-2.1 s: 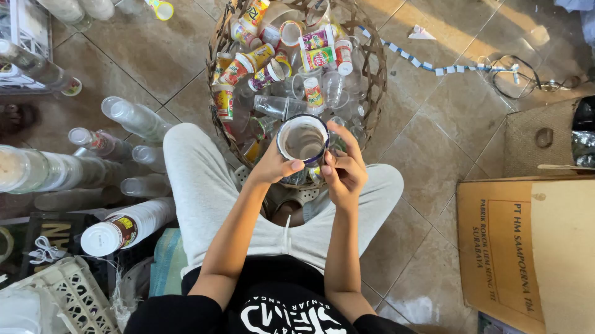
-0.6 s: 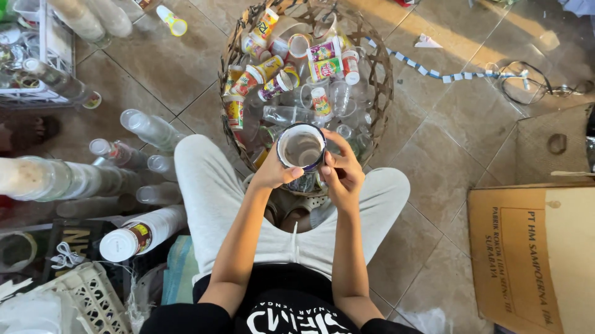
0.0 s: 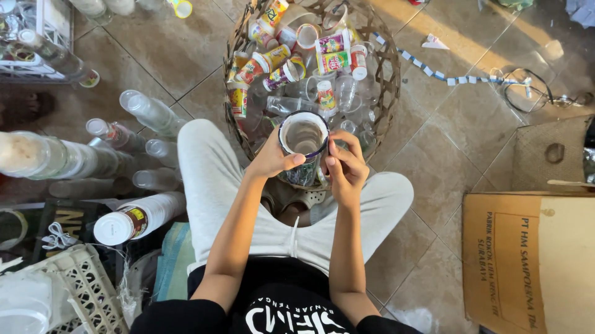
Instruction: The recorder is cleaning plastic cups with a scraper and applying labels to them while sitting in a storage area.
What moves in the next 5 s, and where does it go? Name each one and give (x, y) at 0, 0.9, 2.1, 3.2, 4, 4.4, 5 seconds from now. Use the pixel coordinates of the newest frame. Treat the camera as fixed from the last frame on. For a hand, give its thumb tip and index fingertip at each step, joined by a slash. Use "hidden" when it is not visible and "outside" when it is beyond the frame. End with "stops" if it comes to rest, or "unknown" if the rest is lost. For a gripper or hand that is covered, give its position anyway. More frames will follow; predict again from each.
purple Power F plastic cup: (303, 135) (304, 138) (286, 125) (330, 161) (329, 161) (328, 159) (323, 151)
red-handled scraper knife: hidden hidden (344, 178) (375, 192) (373, 189) (371, 186) (362, 176)
left hand: (308, 155)/(306, 119) (305, 159)/(310, 123) (298, 145)/(293, 108) (346, 175)/(352, 138) (324, 158)/(340, 144) (321, 157)/(342, 141) (318, 153)/(335, 133)
right hand: (331, 157)/(328, 147) (334, 156)/(335, 143) (333, 145)/(330, 137) (351, 182)/(349, 177) (347, 182)/(345, 178) (348, 180)/(346, 174) (340, 169)/(341, 164)

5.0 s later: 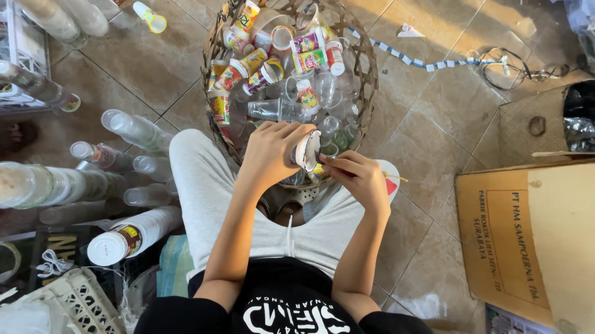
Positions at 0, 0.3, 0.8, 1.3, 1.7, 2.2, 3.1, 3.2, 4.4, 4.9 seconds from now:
purple Power F plastic cup: (305, 150) (305, 155) (300, 159) (297, 160) (286, 166) (252, 130) (270, 116) (266, 109) (296, 140) (298, 134)
red-handled scraper knife: (346, 172) (342, 170) (341, 174) (341, 170) (353, 168) (308, 151) (293, 159) (296, 147) (336, 171) (327, 169)
left hand: (300, 153)/(315, 131) (301, 164)/(315, 139) (302, 177)/(308, 143) (304, 185)/(309, 140) (291, 191)/(299, 151) (267, 149)/(258, 109) (277, 104)/(261, 100) (271, 82)/(267, 78) (309, 123)/(308, 111) (301, 120)/(300, 110)
right hand: (324, 166)/(324, 162) (321, 163)/(319, 160) (320, 171)/(318, 166) (317, 166)/(318, 162) (330, 161)/(331, 160) (298, 148)/(296, 141) (276, 162)/(291, 153) (289, 145)/(292, 139) (320, 164)/(321, 161) (310, 157)/(311, 157)

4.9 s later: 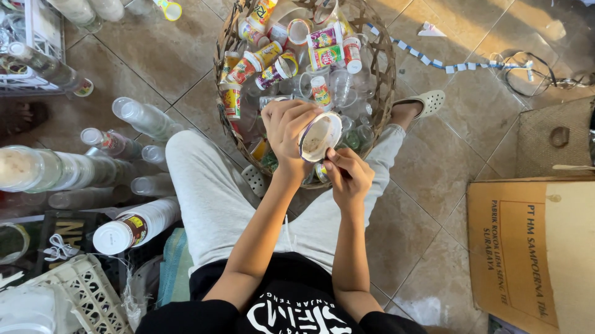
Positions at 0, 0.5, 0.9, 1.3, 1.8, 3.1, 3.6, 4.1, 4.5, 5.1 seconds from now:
purple Power F plastic cup: (318, 135) (312, 129) (317, 134) (313, 131) (314, 132) (320, 135) (320, 138) (308, 123) (306, 129) (310, 140)
red-handled scraper knife: (342, 171) (346, 167) (355, 157) (345, 157) (350, 154) (354, 161) (356, 165) (378, 159) (376, 166) (358, 171)
left hand: (323, 121)/(322, 111) (310, 108)/(310, 106) (323, 114)/(318, 109) (325, 115)/(312, 106) (323, 114)/(314, 110) (333, 123)/(325, 114) (334, 124)/(328, 117) (338, 137)/(313, 98) (340, 143)/(297, 92) (337, 131)/(302, 117)
right hand: (326, 158)/(326, 157) (329, 158)/(331, 159) (341, 146)/(342, 154) (330, 143)/(333, 151) (337, 142)/(338, 150) (336, 149)/(338, 152) (336, 156)/(338, 156) (373, 145)/(367, 146) (366, 153)/(362, 153) (338, 166)/(338, 164)

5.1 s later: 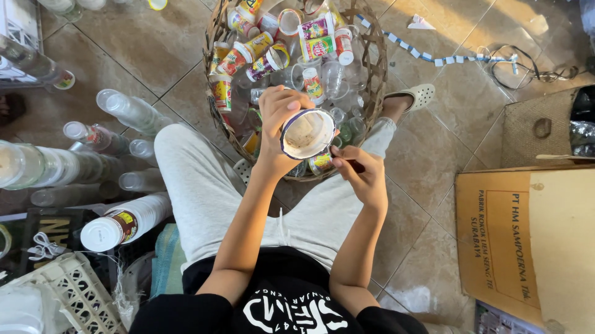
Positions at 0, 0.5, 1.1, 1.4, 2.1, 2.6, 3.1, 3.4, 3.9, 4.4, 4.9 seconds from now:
purple Power F plastic cup: (306, 133) (307, 133) (308, 119) (308, 118) (284, 110) (280, 111) (270, 108) (277, 112) (279, 115) (287, 125) (295, 131)
red-handled scraper knife: (353, 164) (365, 160) (347, 147) (351, 145) (361, 140) (316, 154) (311, 158) (314, 153) (323, 147) (325, 161) (330, 158)
left hand: (333, 123)/(299, 108) (315, 117)/(302, 105) (336, 124)/(336, 102) (333, 115)/(336, 103) (296, 95)/(295, 86) (288, 93)/(288, 86) (272, 87)/(277, 81) (278, 89)/(284, 84) (280, 90)/(280, 87) (279, 94)/(284, 90) (298, 111)/(294, 103)
right hand: (333, 159)/(333, 157) (353, 149)/(348, 147) (334, 135)/(344, 128) (334, 134)/(357, 117) (347, 125)/(360, 118) (301, 160)/(301, 144) (301, 167)/(298, 151) (299, 158)/(305, 162) (299, 149)/(305, 126) (325, 167)/(325, 136) (328, 161)/(324, 137)

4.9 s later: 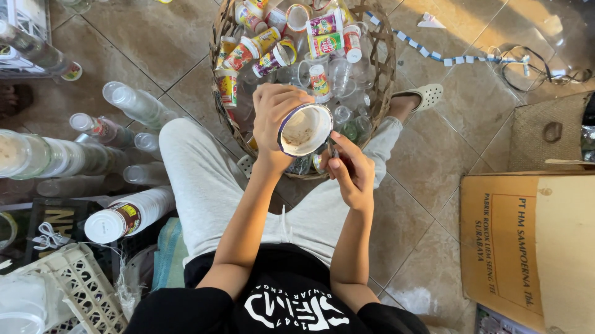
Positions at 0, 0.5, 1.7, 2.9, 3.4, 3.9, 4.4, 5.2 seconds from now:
purple Power F plastic cup: (303, 128) (305, 126) (314, 129) (311, 108) (321, 128) (339, 108) (318, 110) (329, 116)
red-handled scraper knife: (337, 156) (346, 159) (351, 160) (363, 157) (368, 169) (359, 173) (346, 157) hidden
left hand: (307, 108)/(303, 100) (306, 101)/(308, 93) (317, 116)/(322, 104) (331, 111)/(296, 102) (332, 143)/(340, 112) (338, 135)/(291, 62) (327, 102)/(341, 101) (353, 123)/(339, 100)
right hand: (335, 159)/(331, 134) (338, 151)/(334, 130) (339, 156)/(337, 137) (342, 140)/(345, 145) (341, 150)/(354, 140) (344, 147)/(350, 159) (345, 155)/(356, 132) (341, 155)/(342, 150)

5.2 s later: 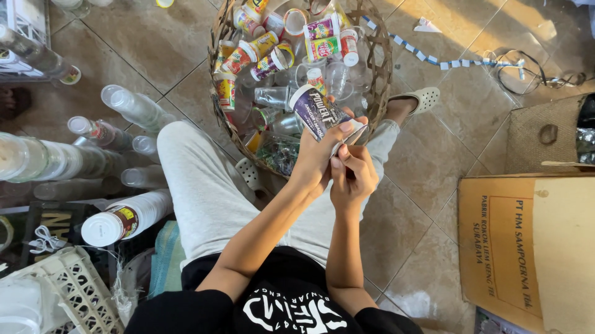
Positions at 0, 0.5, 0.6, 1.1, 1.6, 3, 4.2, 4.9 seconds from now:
purple Power F plastic cup: (324, 118) (332, 129) (327, 127) (311, 125) (317, 126) (311, 115) (288, 105) (287, 109)
red-handled scraper knife: hidden hidden hidden hidden hidden (332, 158) (325, 143) (355, 151)
left hand: (348, 124)/(334, 102) (360, 140)/(336, 106) (358, 140)/(333, 106) (347, 130)/(311, 97) (351, 133)/(323, 106) (345, 120)/(334, 107) (285, 93)/(292, 86) (269, 98)/(302, 92)
right hand: (337, 156)/(338, 151) (367, 159)/(357, 166) (348, 165)/(348, 169) (343, 164)/(344, 167) (347, 160)/(346, 168) (346, 138)/(339, 150) (310, 132)/(315, 133) (336, 131)/(336, 135)

